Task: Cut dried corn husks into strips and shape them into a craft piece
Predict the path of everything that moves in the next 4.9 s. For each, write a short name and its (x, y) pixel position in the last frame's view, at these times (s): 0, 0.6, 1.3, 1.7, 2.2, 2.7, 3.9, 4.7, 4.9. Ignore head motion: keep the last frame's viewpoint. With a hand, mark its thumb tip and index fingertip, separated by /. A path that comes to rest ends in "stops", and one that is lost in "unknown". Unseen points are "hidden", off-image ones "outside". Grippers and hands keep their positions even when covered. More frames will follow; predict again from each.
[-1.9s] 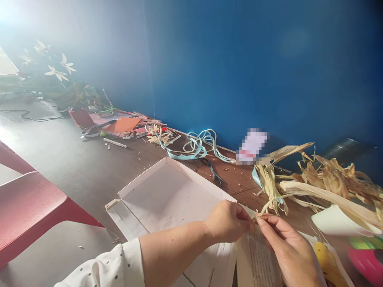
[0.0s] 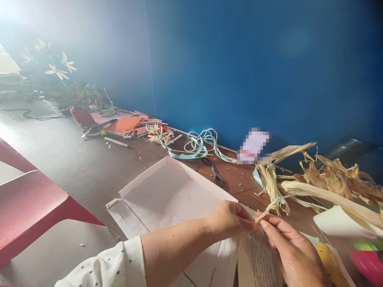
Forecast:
left hand: (261, 230)/(252, 226) (252, 224)/(251, 225) (250, 221)/(249, 224) (254, 224)/(252, 225) (254, 224)/(251, 226) (258, 228)/(251, 226) (266, 230)/(255, 229) (258, 233)/(253, 230) (256, 230)/(251, 229)
right hand: (262, 218)/(258, 215) (259, 216)/(256, 214) (259, 216)/(256, 217) (259, 218)/(258, 218) (258, 219)/(260, 221) (257, 220)/(259, 222) (262, 219)/(258, 220) (262, 218)/(262, 222) (263, 221)/(266, 226)

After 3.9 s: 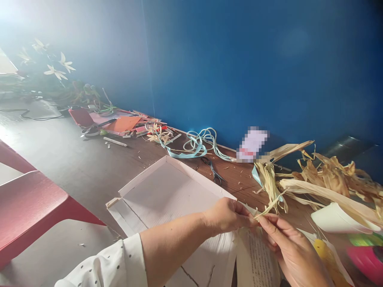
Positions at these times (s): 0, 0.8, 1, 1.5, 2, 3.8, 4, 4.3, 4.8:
left hand: (264, 227)/(254, 227) (256, 230)/(251, 227) (254, 227)/(250, 226) (255, 226)/(252, 226) (256, 227)/(253, 226) (248, 223)/(251, 224) (249, 223)/(250, 225) (255, 223)/(251, 222) (257, 223)/(252, 222)
right hand: (260, 217)/(257, 217) (260, 215)/(261, 220) (261, 218)/(264, 223) (260, 214)/(260, 218) (259, 218)/(260, 216) (261, 217)/(259, 216) (263, 215)/(258, 213) (262, 215)/(258, 211) (262, 216)/(262, 219)

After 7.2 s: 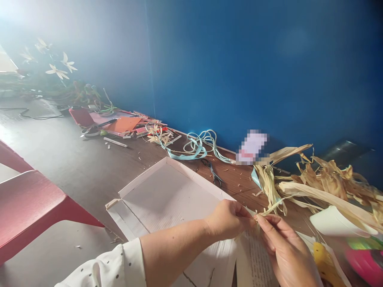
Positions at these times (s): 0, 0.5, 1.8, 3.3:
thin dried corn husk strip: (265, 213) (267, 212) (268, 213) (273, 210)
left hand: (256, 224)/(252, 226) (256, 226)/(253, 225) (257, 228)/(255, 230) (266, 229)/(260, 231)
right hand: (258, 217)/(261, 218) (259, 215)/(262, 219) (259, 216)/(264, 220) (266, 217)/(266, 218)

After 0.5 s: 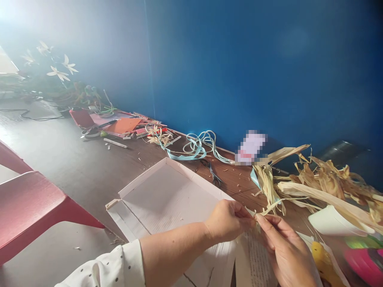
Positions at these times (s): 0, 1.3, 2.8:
left hand: (255, 225)/(251, 225) (255, 227)/(254, 230) (264, 228)/(259, 230)

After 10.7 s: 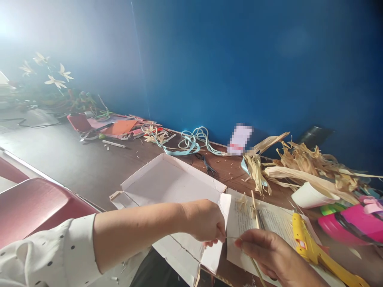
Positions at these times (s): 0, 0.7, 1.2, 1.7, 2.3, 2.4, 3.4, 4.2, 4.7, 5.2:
thin dried corn husk strip: (251, 258) (250, 249) (253, 248) (253, 256) (256, 245) (257, 246) (254, 248) (252, 240) (249, 246) (246, 249)
left hand: (218, 239)/(222, 248) (248, 255)/(242, 248) (241, 235)/(230, 232) (242, 221)/(232, 221) (240, 230)/(230, 229) (244, 235)/(233, 234) (245, 223)/(233, 226) (246, 241)/(238, 246) (237, 235)/(245, 234) (228, 234)/(230, 233)
right hand: (236, 237)/(238, 249) (242, 225)/(238, 233) (245, 232)/(239, 234) (241, 241)/(234, 243) (251, 228)/(242, 219) (252, 229)/(243, 223) (246, 231)/(241, 226) (249, 227)/(244, 223) (243, 224)/(240, 228) (237, 228)/(237, 228)

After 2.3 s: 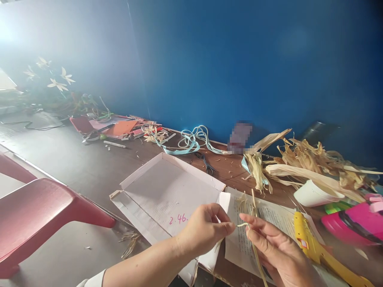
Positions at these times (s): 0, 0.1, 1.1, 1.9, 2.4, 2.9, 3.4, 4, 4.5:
thin dried corn husk strip: (253, 244) (254, 245) (250, 247) (249, 239) (245, 245) (243, 248) (247, 240) (246, 236) (240, 165)
left hand: (236, 229)/(227, 228) (240, 233)/(229, 232) (240, 221)/(229, 224) (242, 240)/(234, 245) (233, 233)/(241, 232) (225, 232)/(227, 231) (225, 222)/(230, 227) (231, 221)/(246, 222) (234, 164)/(238, 162)
right hand: (248, 226)/(239, 217) (249, 227)/(240, 222) (242, 230)/(238, 224) (246, 226)/(242, 222) (239, 223)/(238, 227) (234, 227)/(235, 227) (238, 221)/(236, 222) (236, 222)/(234, 227) (238, 160)/(239, 158)

